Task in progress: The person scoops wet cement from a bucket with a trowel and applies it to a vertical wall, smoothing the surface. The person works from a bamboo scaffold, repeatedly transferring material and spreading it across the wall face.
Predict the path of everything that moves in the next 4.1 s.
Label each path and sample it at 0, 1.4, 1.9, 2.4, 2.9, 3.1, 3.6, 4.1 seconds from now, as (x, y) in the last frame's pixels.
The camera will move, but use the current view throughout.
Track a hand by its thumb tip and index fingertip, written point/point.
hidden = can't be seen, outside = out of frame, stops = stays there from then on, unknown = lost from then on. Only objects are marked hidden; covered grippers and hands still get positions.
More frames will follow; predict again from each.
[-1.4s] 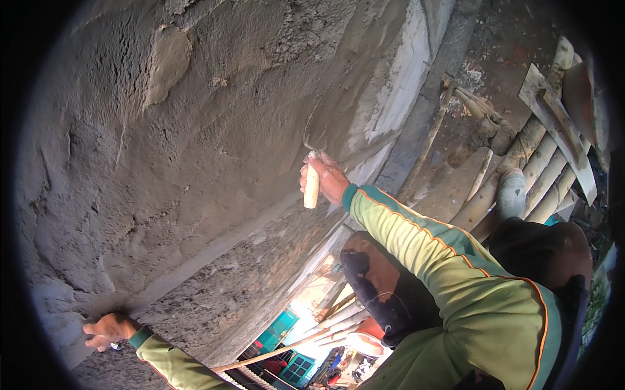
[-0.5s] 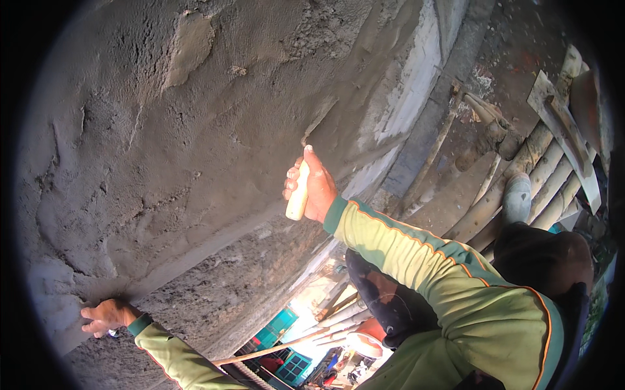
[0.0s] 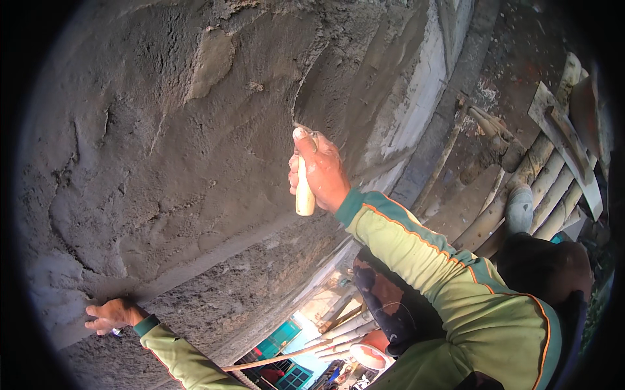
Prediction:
pointed steel trowel with pale wooden handle: (297, 117) (40, 206) (69, 234) (99, 178) (189, 167) (167, 210) (239, 213) (54, 274)
left hand: (86, 306)/(90, 323) (92, 314)/(88, 316) (93, 319)/(87, 316) stops
right hand: (299, 132)/(299, 150) (48, 233)/(68, 219) (90, 255)/(101, 231) (124, 206)/(145, 182) (207, 196)/(224, 182) (198, 242)/(199, 218) (255, 223)/(265, 224) (62, 277)/(79, 286)

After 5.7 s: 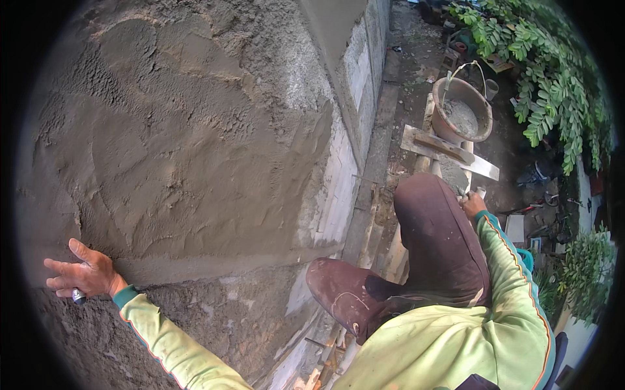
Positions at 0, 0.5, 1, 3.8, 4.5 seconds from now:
pointed steel trowel with pale wooden handle: (461, 187) (448, 180) (437, 173) (471, 127) (389, 111)
right hand: (460, 199)/(465, 199) (438, 185)/(443, 177) (442, 179)/(447, 176) (478, 140)/(475, 141) (380, 116)/(380, 117)

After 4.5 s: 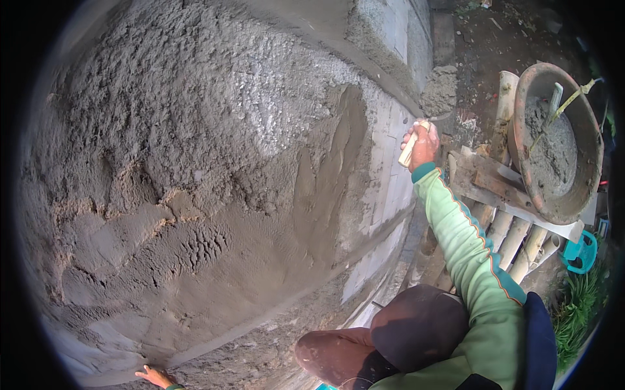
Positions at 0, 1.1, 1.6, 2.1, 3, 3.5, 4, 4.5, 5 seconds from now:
pointed steel trowel with pale wooden handle: (431, 112) (601, 201) (544, 157) (559, 219) (430, 119) (381, 94) (380, 81) (364, 71) (372, 99)
right hand: (416, 125)/(417, 123) (587, 233)/(598, 213) (556, 168)/(558, 181) (559, 251)/(560, 242) (410, 123)/(413, 120) (366, 112)/(377, 110) (376, 92)/(379, 96) (374, 88)/(371, 84) (374, 121)/(383, 113)

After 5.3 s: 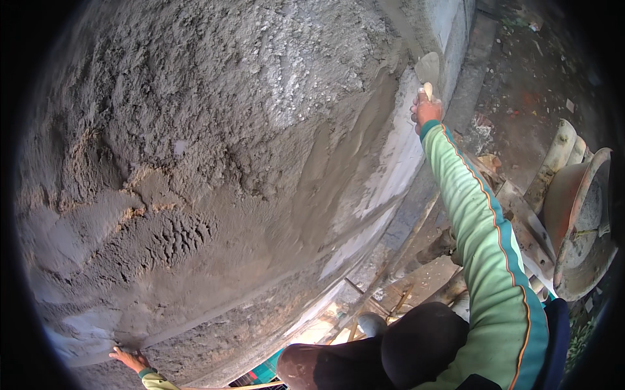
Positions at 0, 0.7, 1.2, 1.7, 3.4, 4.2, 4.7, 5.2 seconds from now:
pointed steel trowel with pale wooden handle: (428, 79) (396, 87) (411, 104) (412, 87) hidden (578, 265) (555, 294) (458, 118)
right hand: (422, 89)/(424, 92) (397, 97)/(392, 105) (411, 118)/(407, 122) (417, 98)/(412, 100) unknown

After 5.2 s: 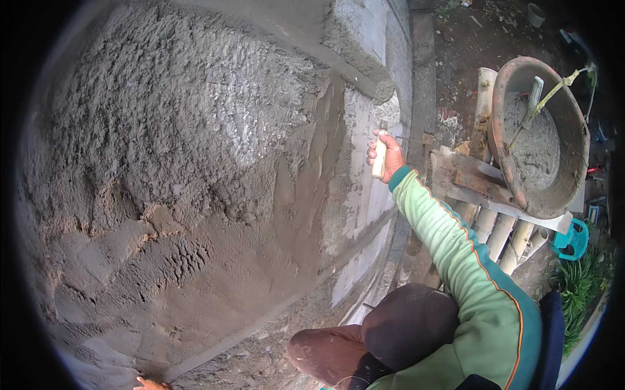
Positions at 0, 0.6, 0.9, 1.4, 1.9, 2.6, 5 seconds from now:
pointed steel trowel with pale wooden handle: (384, 117) (344, 81) (375, 99) (350, 93) (338, 84) (339, 87) (560, 228)
left hand: (137, 376)/(131, 383) (135, 385)/outside (139, 387)/(141, 386) outside/(135, 388) outside/(134, 389) (134, 388)/(135, 382) (137, 370)/(138, 381)
right hand: (380, 135)/(375, 133) (332, 99)/(338, 98) (371, 110)/(375, 112) (353, 99)/(351, 102) (344, 96)/(342, 97) (344, 99)/(342, 101) (546, 251)/(546, 236)

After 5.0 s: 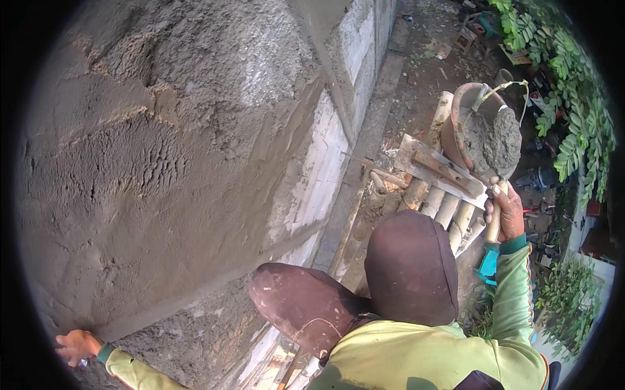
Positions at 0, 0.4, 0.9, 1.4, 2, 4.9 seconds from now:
pointed steel trowel with pale wooden handle: (501, 171) (412, 135) (288, 123) (304, 122) (272, 177) (481, 153)
right hand: (494, 186)/(491, 181) (412, 148)/(400, 144) (273, 141)/(282, 137) (306, 125)/(299, 134) (281, 177)/(279, 186) (482, 158)/(488, 165)

